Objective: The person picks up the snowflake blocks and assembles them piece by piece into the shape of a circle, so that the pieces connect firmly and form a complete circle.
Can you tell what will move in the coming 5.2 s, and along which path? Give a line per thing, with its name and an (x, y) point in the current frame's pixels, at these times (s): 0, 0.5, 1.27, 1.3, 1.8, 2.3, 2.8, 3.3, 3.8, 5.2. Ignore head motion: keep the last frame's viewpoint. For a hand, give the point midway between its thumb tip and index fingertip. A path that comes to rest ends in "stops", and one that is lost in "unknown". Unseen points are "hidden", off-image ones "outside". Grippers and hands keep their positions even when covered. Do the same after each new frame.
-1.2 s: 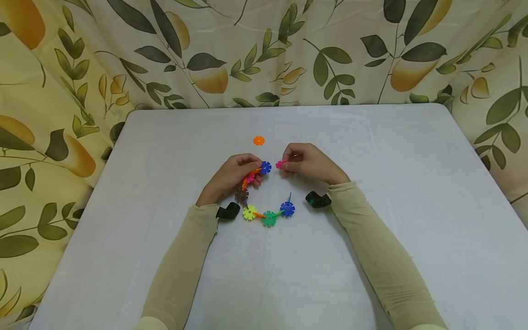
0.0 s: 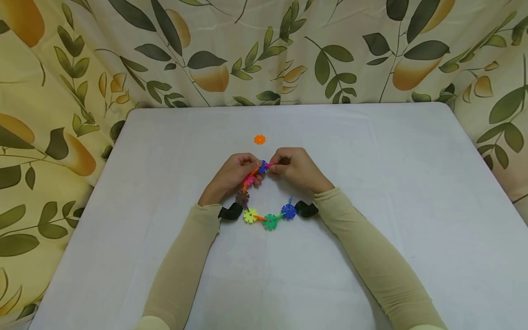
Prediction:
orange snowflake block: (260, 139) (260, 139) (260, 139) (260, 139) (261, 141) (276, 151) (292, 161) (299, 162) (295, 160) (280, 162)
right hand: (280, 169) (281, 161) (274, 144) (273, 144) (271, 152) (287, 161) (298, 161) (310, 160) (307, 159) (292, 163)

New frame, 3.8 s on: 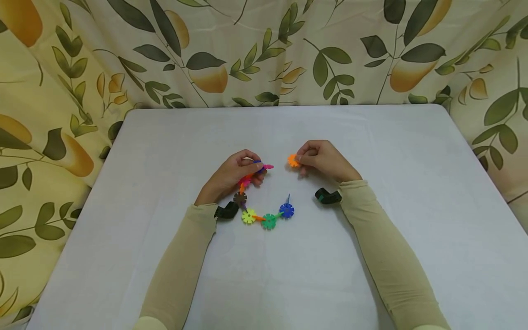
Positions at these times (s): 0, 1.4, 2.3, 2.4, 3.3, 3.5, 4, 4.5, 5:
multicolored snowflake block chain: (240, 199) (240, 197) (239, 199) (239, 199) (241, 193) (242, 189) (242, 187) (253, 189) (253, 191)
pink snowflake block: (268, 167) (267, 164) (264, 167) (264, 166) (254, 153) (250, 148) (245, 145) (252, 151) (256, 153)
orange snowflake block: (294, 160) (279, 163) (272, 167) (271, 166) (262, 150) (257, 144) (250, 140) (260, 147) (263, 150)
left hand: (270, 165) (269, 162) (272, 164) (271, 164) (264, 152) (259, 147) (255, 143) (262, 149) (266, 151)
right hand: (306, 160) (290, 164) (284, 168) (283, 168) (288, 158) (288, 160) (290, 163) (290, 157) (285, 157)

